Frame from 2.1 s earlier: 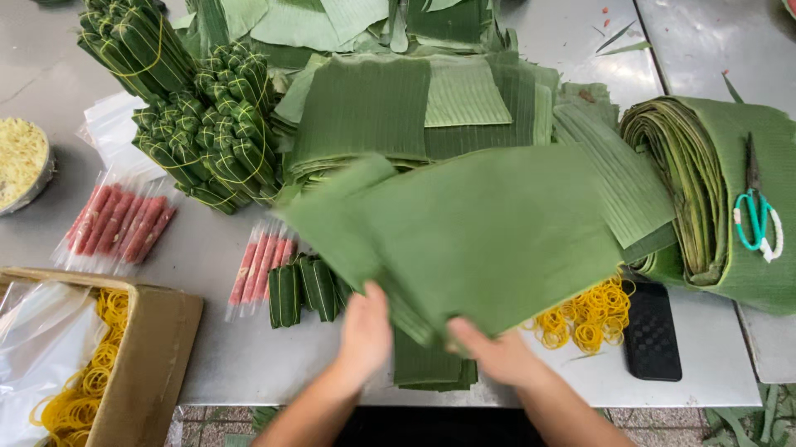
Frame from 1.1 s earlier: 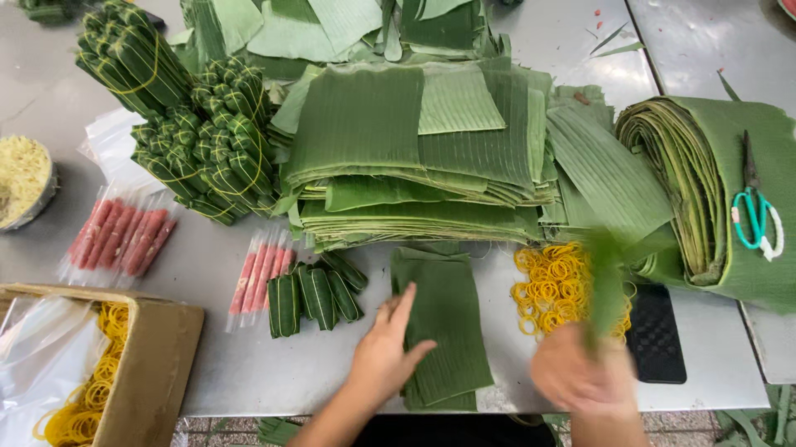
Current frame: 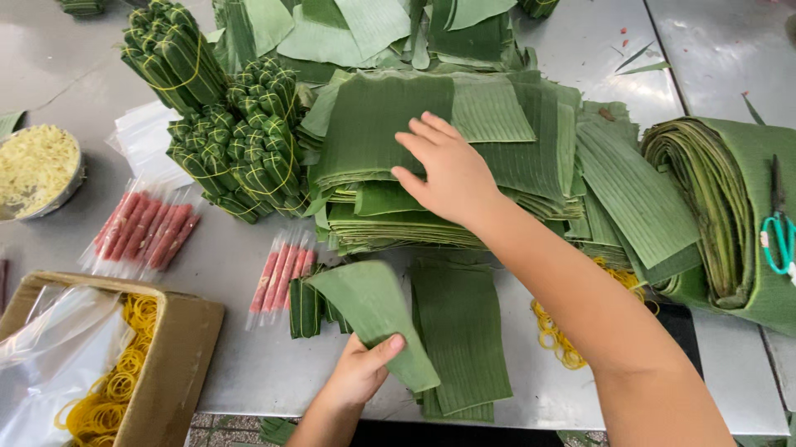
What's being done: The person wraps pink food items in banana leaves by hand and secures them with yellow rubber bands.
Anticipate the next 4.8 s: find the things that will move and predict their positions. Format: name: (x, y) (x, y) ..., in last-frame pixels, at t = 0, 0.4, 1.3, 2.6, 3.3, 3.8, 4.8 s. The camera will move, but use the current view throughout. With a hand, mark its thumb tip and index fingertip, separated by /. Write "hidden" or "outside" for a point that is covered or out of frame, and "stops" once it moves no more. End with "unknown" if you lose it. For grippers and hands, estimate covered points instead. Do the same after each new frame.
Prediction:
large green banana leaf: (371, 313) (346, 319) (389, 295) (433, 302) (486, 344) (459, 362) (454, 333)
dark green banana leaf sheet: (386, 124) (389, 125) (490, 275) (477, 316) stops
pink meat stick in plastic: (264, 281) (264, 281) (264, 281) (264, 281) (264, 281) (264, 281) (272, 260)
left hand: (395, 340)/(406, 323) (371, 346)/(388, 351) (408, 297)/(403, 274) (443, 329)/(451, 321) (464, 350)/(477, 333) (477, 377)/(482, 372) (272, 265)/(261, 267)
right hand: (397, 170)/(402, 135) (444, 137)/(445, 138) (530, 324)/(525, 349) (520, 374)/(512, 373) (523, 362)/(489, 329) (463, 368)/(474, 351) (449, 374)/(442, 346)

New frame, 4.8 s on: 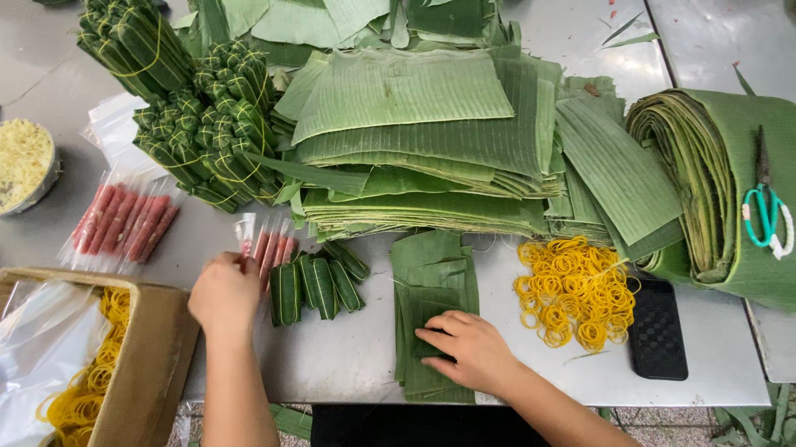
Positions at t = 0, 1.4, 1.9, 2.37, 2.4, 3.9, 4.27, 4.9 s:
large green banana leaf: (434, 320) (444, 310) (441, 291) (438, 335) (438, 335) (426, 337) (433, 336) hidden
dark green banana leaf sheet: (434, 304) (434, 304) (434, 304) (456, 304) (455, 304) (438, 312) (442, 313) (448, 305)
left hand: (247, 255)/(237, 258) (440, 320)/(437, 308) (436, 306)/(437, 292) (440, 399)/(441, 379) (440, 399)/(440, 379) (391, 374)/(398, 348) (423, 401)/(429, 362) (434, 327)/(432, 314)
right hand: (428, 362)/(421, 334) (455, 321)/(453, 305) (455, 315)/(447, 297) (456, 352)/(448, 327) (456, 356)/(448, 331) (462, 372)/(440, 330) (462, 390)/(445, 333) (450, 352)/(447, 320)

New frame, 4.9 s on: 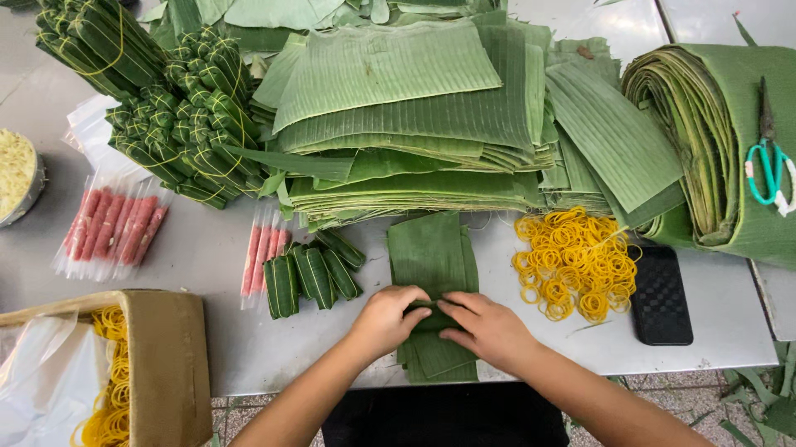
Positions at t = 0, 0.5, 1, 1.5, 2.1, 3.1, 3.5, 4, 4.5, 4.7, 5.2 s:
dark green banana leaf sheet: (432, 292) (431, 290) (429, 271) (426, 253) (427, 270) (440, 322) (452, 350) (461, 353) (467, 339) (463, 341) (449, 325)
left hand: (429, 313)/(426, 300) (430, 339)/(429, 321) (427, 313)/(425, 297) (418, 277)/(417, 255) (436, 290)/(435, 255) (434, 346)/(437, 288) (421, 344)/(465, 337) (456, 392)/(462, 312) (470, 375)/(468, 297) (465, 385)/(457, 298) (455, 375)/(453, 278)
right hand: (445, 336)/(441, 305) (445, 341)/(441, 316) (441, 310)/(435, 284) (443, 277)/(434, 253) (448, 272)/(439, 228) (434, 364)/(424, 313) (436, 358)/(434, 339) (462, 315)/(452, 317) (487, 298)/(473, 295) (540, 254)/(542, 245) (480, 304)/(477, 288)

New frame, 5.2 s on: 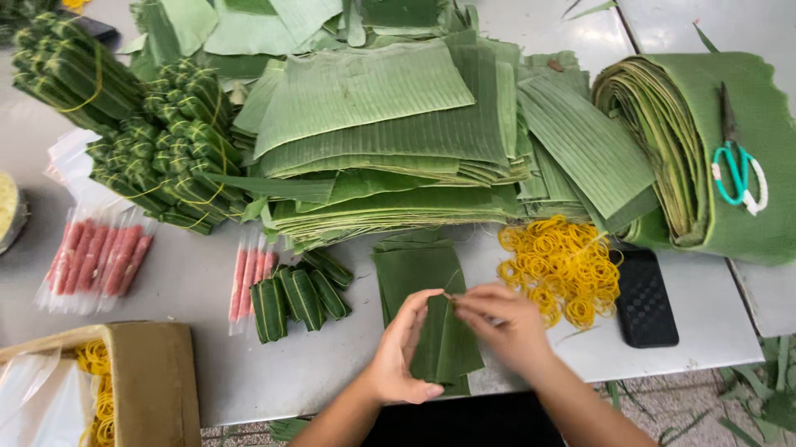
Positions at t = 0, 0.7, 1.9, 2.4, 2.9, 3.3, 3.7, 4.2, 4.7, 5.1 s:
dark green banana leaf sheet: (433, 339) (420, 337) (316, 260) (403, 309) (402, 286) (390, 340) (279, 326) (273, 319) (268, 330) (268, 330)
pale ribbed banana leaf sheet: (364, 92) (364, 92) (364, 92) (364, 92) (364, 92) (364, 92) (364, 92) (342, 93) (395, 198) (441, 195)
yellow rubber band: (450, 297) (443, 287) (367, 296) (404, 309) (409, 301) (402, 338) (284, 324) hidden hidden hidden
left hand: (442, 388)/(435, 291) (428, 384)/(422, 284) (318, 267)/(336, 221) (423, 332)/(391, 256) (416, 320)/(385, 245) (407, 392)/(404, 288) (321, 355)/(260, 294) (307, 322)/(264, 283) (334, 257)/(355, 242) (319, 288)/(328, 275)
right hand: (465, 314)/(461, 298) (456, 281)/(450, 290) (422, 360)/(427, 351) (433, 320)/(403, 293) (406, 322)/(398, 304) (420, 295)/(406, 303) (385, 161)/(388, 163) (398, 113)/(398, 109) (484, 243)/(491, 236) (481, 223)/(476, 217)

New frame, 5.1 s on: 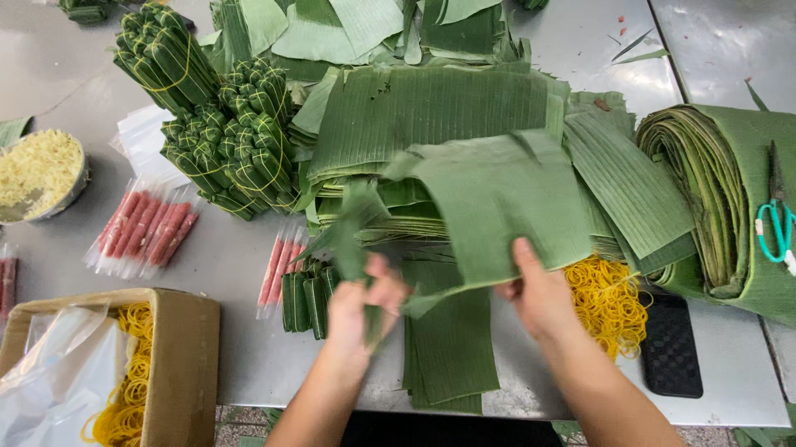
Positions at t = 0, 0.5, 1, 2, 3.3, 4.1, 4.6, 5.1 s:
pale ribbed banana leaf sheet: (491, 209) (437, 237) (538, 167) (501, 166) stops
torn banana leaf strips: hidden hidden (213, 241) (388, 277) (459, 355) (450, 307) stops
pink meat stick in plastic: (270, 272) (270, 272) (270, 272) (270, 272) (270, 272) (270, 272) (274, 242) (445, 322)
left hand: (365, 280)/(376, 269) (404, 274)/(412, 255) (266, 259)/(277, 243) (429, 334)/(438, 303) (463, 378)/(454, 365) (268, 260)/(252, 258) (276, 257)/(248, 233) (424, 312)/(438, 322)
right hand: (523, 242)/(516, 235) (443, 302)/(440, 298) (544, 202)/(541, 216) (433, 311)/(435, 283) (467, 346)/(463, 332) (450, 350)/(434, 325) (439, 357)/(437, 325) (475, 329)/(479, 347)

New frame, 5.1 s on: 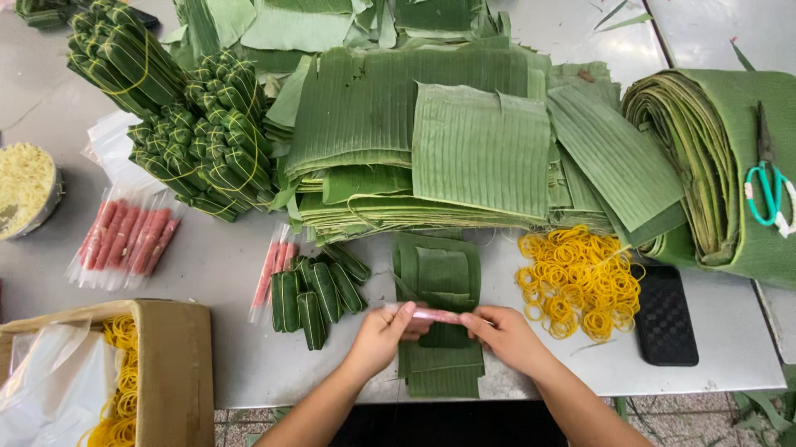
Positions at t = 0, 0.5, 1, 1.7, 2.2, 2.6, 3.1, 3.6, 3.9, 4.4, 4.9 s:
torn banana leaf strips: (443, 296) (443, 296) (441, 290) (441, 276) (429, 315) (439, 308) hidden hidden hidden hidden hidden
dark banana leaf wrapper: (438, 330) (438, 330) (438, 330) (438, 330) (434, 306) (431, 294) (433, 298) (434, 284) (437, 265) (446, 311) (447, 312)
left hand: (411, 306)/(427, 314) (420, 314)/(408, 313) (436, 343)/(436, 318) (435, 296)/(431, 283) (434, 375)/(438, 361) (430, 318)/(430, 309) (435, 325)/(432, 307) (437, 301)/(438, 285) (433, 287)/(433, 257) (449, 321)/(454, 291) (450, 326)/(445, 290)
right hand: (465, 319)/(470, 336) (455, 314)/(477, 317) (460, 345)/(459, 318) (450, 299)/(449, 284) (449, 335)/(444, 315) (455, 319)/(452, 308) (447, 328)/(448, 307) (452, 304)/(450, 285) (451, 290)/(448, 262) (466, 309)/(444, 282) (442, 367)/(431, 319)

